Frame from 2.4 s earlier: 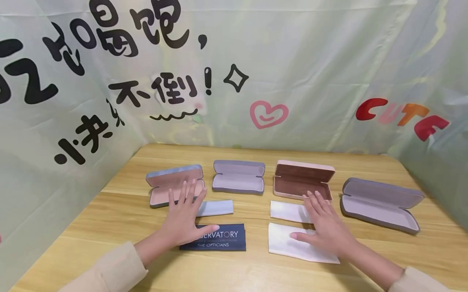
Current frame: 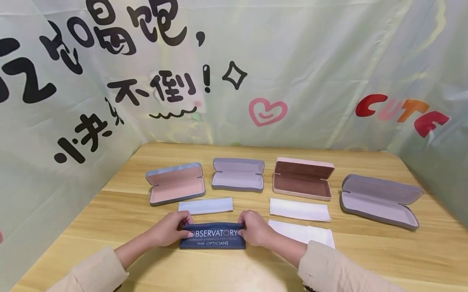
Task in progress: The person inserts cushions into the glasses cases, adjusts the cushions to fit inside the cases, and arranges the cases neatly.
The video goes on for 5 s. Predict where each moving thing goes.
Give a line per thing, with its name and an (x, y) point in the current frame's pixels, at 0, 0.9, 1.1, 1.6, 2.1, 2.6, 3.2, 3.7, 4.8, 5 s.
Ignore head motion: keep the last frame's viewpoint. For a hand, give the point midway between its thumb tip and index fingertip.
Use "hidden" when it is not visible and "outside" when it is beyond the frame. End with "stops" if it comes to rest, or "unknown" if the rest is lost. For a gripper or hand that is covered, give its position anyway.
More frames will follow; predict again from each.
navy printed cloth: (213, 236) (214, 236) (214, 229) (209, 208) (195, 195) (184, 187) (178, 186) stops
left hand: (196, 232) (195, 233) (195, 226) (188, 207) (175, 195) (162, 188) (156, 188) (155, 190) (156, 194) (155, 196)
right hand: (243, 233) (244, 235) (244, 227) (240, 205) (225, 198) (215, 186) (207, 184) stops

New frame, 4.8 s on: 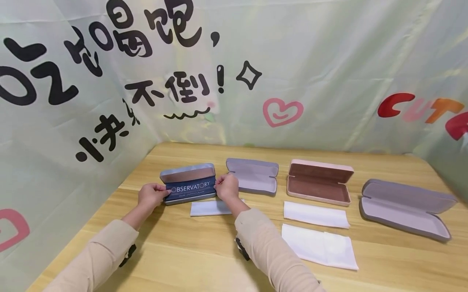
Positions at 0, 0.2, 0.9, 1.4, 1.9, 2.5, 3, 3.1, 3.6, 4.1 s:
right hand: (218, 187) (219, 187) (219, 174) (221, 165) (219, 165) (212, 163) (212, 166) (212, 165) (208, 169) (209, 172)

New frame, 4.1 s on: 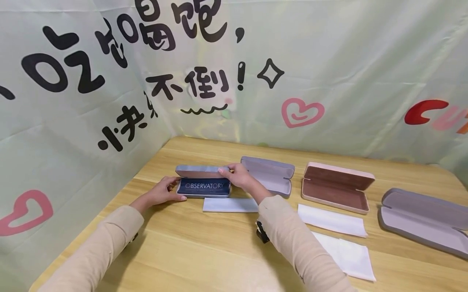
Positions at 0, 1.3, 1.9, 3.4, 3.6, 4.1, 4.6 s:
left hand: (187, 188) (188, 192) (187, 189) (183, 193) (183, 193) (187, 202) (208, 208)
right hand: (224, 170) (222, 178) (222, 183) (237, 190) (242, 191) (251, 193) (252, 197)

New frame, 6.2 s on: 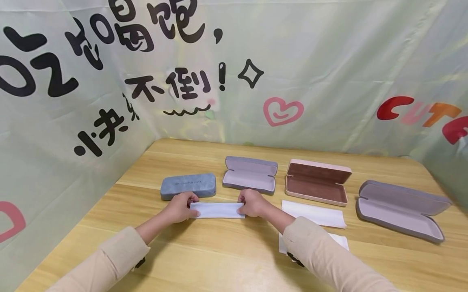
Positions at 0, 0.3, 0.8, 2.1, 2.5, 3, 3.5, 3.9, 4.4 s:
light blue cloth: (217, 210) (217, 210) (222, 208) (240, 179) (247, 178) (251, 177) stops
left hand: (201, 209) (201, 212) (205, 207) (221, 177) (228, 173) (231, 172) (233, 172) (232, 175) (231, 175)
right hand: (243, 210) (245, 211) (250, 208) (267, 181) (274, 179) stops

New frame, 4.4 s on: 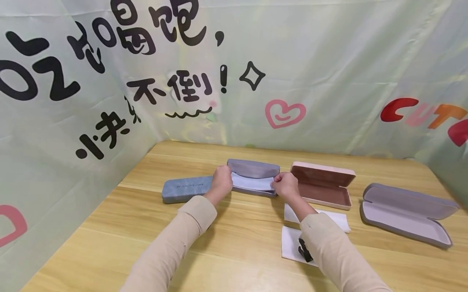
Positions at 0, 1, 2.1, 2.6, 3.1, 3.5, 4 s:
light blue cloth: (253, 183) (254, 185) (253, 187) (252, 190) (252, 192) (252, 193) (251, 197)
small lavender glasses case: (253, 176) (253, 176) (253, 180) (252, 184) (252, 186) (252, 188) (251, 191)
left hand: (233, 178) (234, 173) (237, 181) (237, 186) (237, 188) (237, 190) (235, 194)

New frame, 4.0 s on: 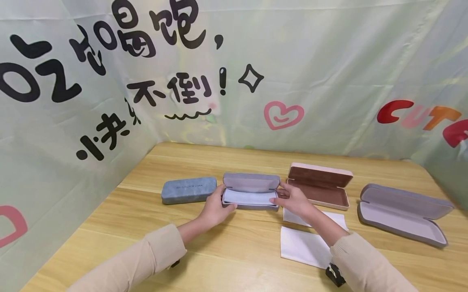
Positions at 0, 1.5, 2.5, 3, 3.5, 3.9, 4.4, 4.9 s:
light blue cloth: (250, 197) (248, 206) stops
small lavender glasses case: (250, 191) (248, 199) stops
left hand: (234, 195) (229, 204) (227, 208) stops
right hand: (280, 191) (278, 199) (277, 184) (271, 185) (268, 189) (267, 190) stops

